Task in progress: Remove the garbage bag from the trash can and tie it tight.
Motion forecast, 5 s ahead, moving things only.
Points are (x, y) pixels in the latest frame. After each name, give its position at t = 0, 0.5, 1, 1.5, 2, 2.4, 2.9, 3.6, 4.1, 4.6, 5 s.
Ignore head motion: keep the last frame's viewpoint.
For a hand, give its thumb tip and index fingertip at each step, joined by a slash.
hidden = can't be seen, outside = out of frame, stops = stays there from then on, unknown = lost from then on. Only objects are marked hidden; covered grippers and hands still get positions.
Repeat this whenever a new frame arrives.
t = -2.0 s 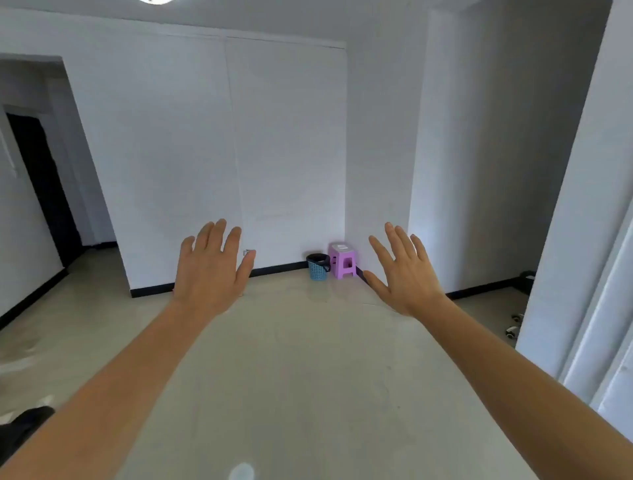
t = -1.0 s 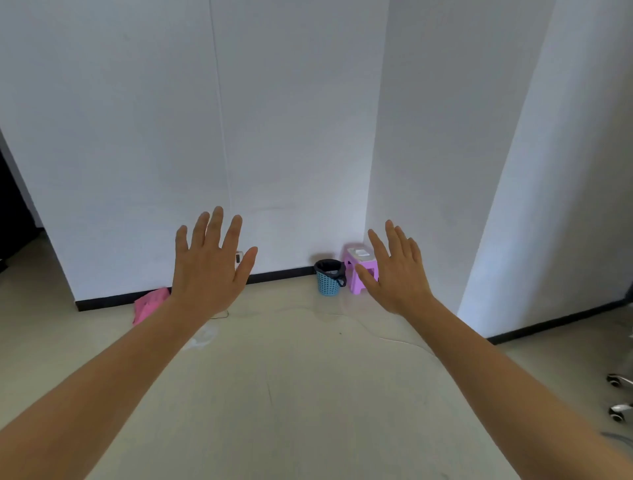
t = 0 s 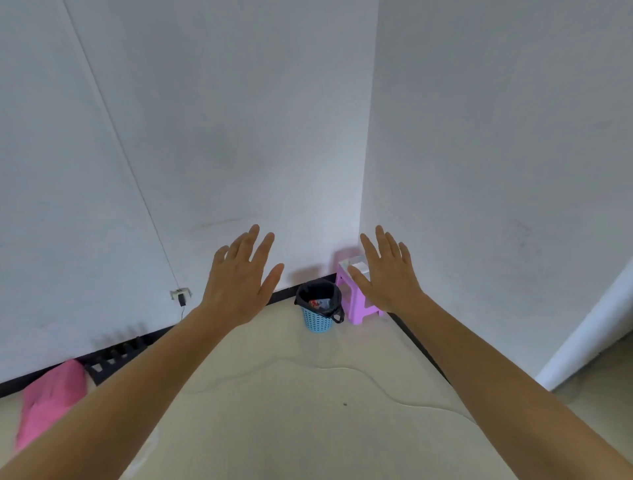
black garbage bag with trash inside: (319, 298) (319, 298) (319, 298) (319, 298) (319, 299) (317, 295) (315, 294) (309, 287) (310, 292) stops
left hand: (277, 267)/(266, 240) (283, 206)/(279, 198) (320, 207)/(317, 202) (312, 245)/(310, 244) (295, 298)/(298, 303) (293, 289)/(293, 290) (317, 271)/(318, 272) (298, 271)/(296, 271) (312, 278)/(302, 267) (305, 269)/(307, 273) (308, 274)/(307, 275)
right hand: (351, 266)/(365, 240) (324, 218)/(337, 215) (345, 219)/(353, 219) (334, 256)/(341, 254) (331, 297)/(342, 303) (332, 296)/(334, 294) (326, 293)/(330, 296) (330, 272)/(337, 265) (321, 285)/(330, 283) (320, 279)/(322, 278) (312, 282)/(313, 286)

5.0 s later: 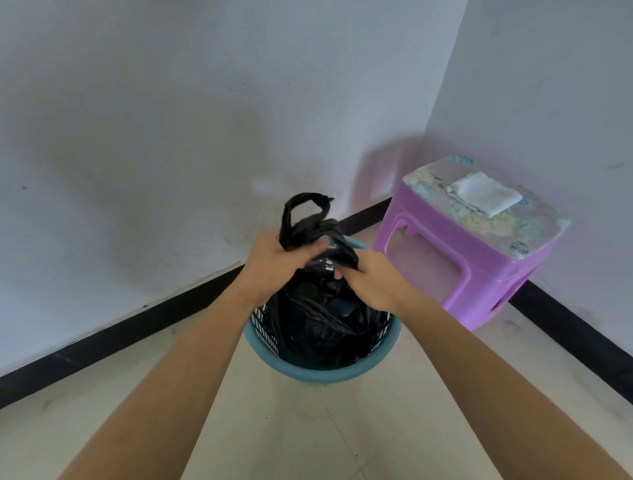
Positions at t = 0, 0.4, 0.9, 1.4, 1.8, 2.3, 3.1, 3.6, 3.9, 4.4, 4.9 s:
black garbage bag with trash inside: (318, 312) (325, 319) (326, 329) (335, 330) (335, 332) (329, 327) (332, 325) (331, 330) (336, 326) stops
left hand: (323, 240)/(320, 244) (314, 257)/(310, 239) (332, 305)/(328, 259) (331, 266)/(348, 292) (333, 260)/(349, 293) (303, 268)/(305, 253) (314, 271)/(321, 263) (310, 270)/(313, 259) (308, 256)/(322, 254) (283, 238)/(324, 248) (287, 257)/(301, 265)
right hand: (338, 263)/(342, 279) (370, 268)/(374, 295) (357, 281)/(369, 299) (343, 308)/(347, 306) (368, 243)/(358, 245) (349, 295)/(344, 293) (346, 276)/(345, 284) (337, 290)/(326, 285) (384, 245)/(359, 250) (388, 246)/(359, 256) (379, 256)/(355, 261)

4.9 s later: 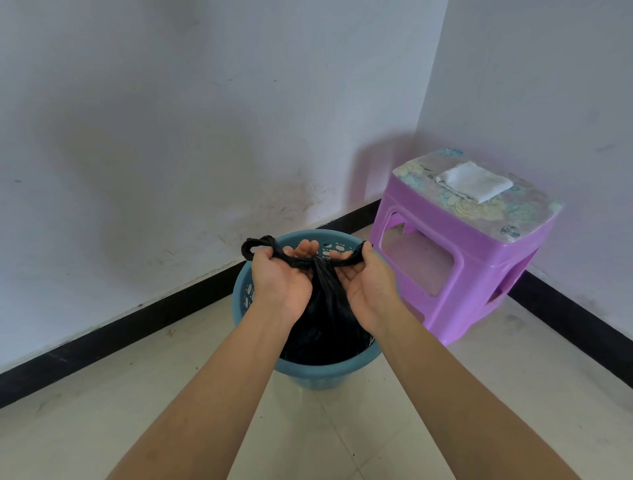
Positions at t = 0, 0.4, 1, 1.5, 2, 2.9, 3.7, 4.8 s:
black garbage bag with trash inside: (326, 317) (323, 309) (324, 321) (324, 323) (317, 326) (317, 329) (325, 338) (318, 325)
left hand: (273, 244)/(285, 251) (228, 264)/(228, 269) (302, 277)/(286, 264) (285, 300)/(282, 289) (286, 271)/(294, 270) (293, 261)/(297, 273) (306, 272)/(310, 298) (283, 257)/(284, 278)
right hand: (366, 242)/(342, 247) (434, 273)/(440, 268) (365, 240)/(365, 257) (369, 295)/(385, 303) (332, 277)/(338, 287) (314, 283)/(316, 291) (340, 232)/(306, 261) (347, 255)/(339, 256)

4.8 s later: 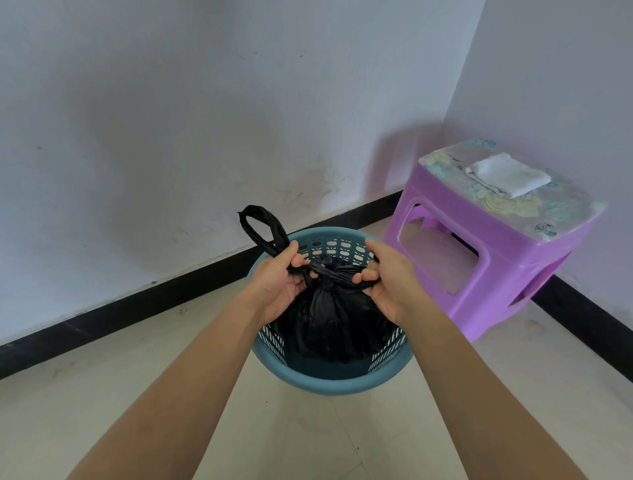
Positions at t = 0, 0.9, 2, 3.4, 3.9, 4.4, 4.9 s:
black garbage bag with trash inside: (331, 315) (331, 317) (325, 326) (320, 337) (322, 336) (324, 331) (324, 337)
left hand: (299, 242)/(299, 263) (314, 284)/(292, 279) (298, 267)/(304, 260) (310, 296)/(294, 292) (301, 278)/(303, 267) (283, 284)/(281, 286) (303, 293)/(300, 262)
right hand: (366, 244)/(357, 245) (337, 276)/(330, 252) (315, 285)/(324, 276) (325, 281)/(318, 277) (327, 281)/(334, 284) (342, 274)/(346, 275) (337, 284)/(339, 282)

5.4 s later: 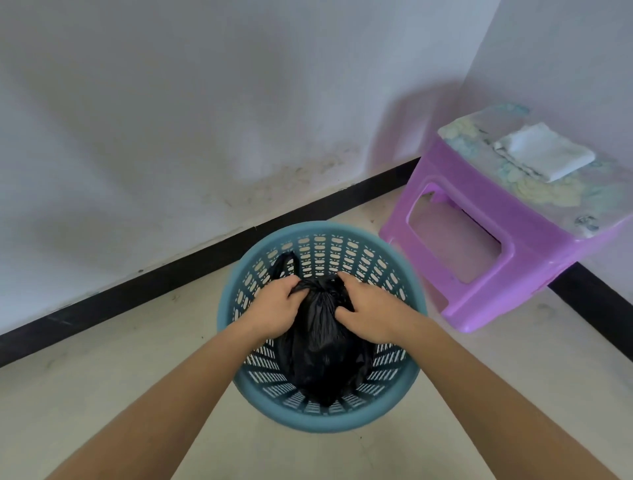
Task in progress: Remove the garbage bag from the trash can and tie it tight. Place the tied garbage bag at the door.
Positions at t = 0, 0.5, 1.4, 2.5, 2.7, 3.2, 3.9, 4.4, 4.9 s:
black garbage bag with trash inside: (322, 338) (327, 248) hidden hidden hidden hidden hidden hidden hidden
left hand: (307, 286)/(304, 300) (284, 82)/(294, 95) unknown
right hand: (335, 305)/(339, 266) (382, 133)/(383, 129) unknown

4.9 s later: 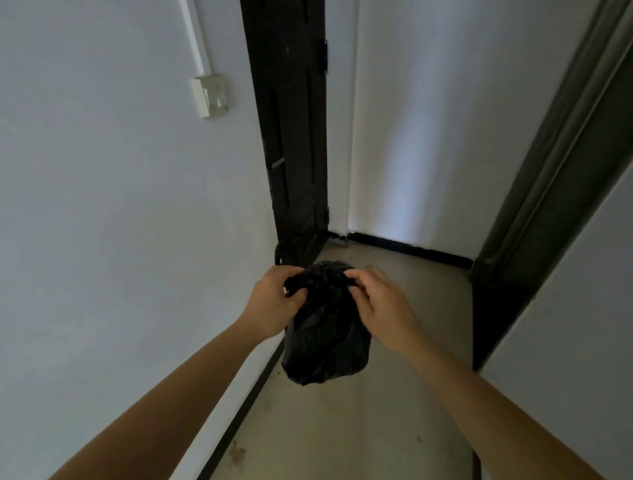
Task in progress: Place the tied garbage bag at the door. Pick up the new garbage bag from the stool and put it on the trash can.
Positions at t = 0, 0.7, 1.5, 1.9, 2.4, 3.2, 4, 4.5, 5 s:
black garbage bag with trash inside: (326, 323) (297, 282) (303, 360) (310, 365) (310, 365) hidden hidden hidden hidden
left hand: (304, 290)/(309, 275) (282, 260)/(285, 258) (289, 349)/(289, 352) (285, 322)/(283, 323) (269, 259)/(257, 255) unknown
right hand: (352, 286)/(342, 275) (307, 258)/(305, 254) (308, 349)/(308, 349) (311, 323)/(309, 324) (289, 257)/(286, 252) unknown

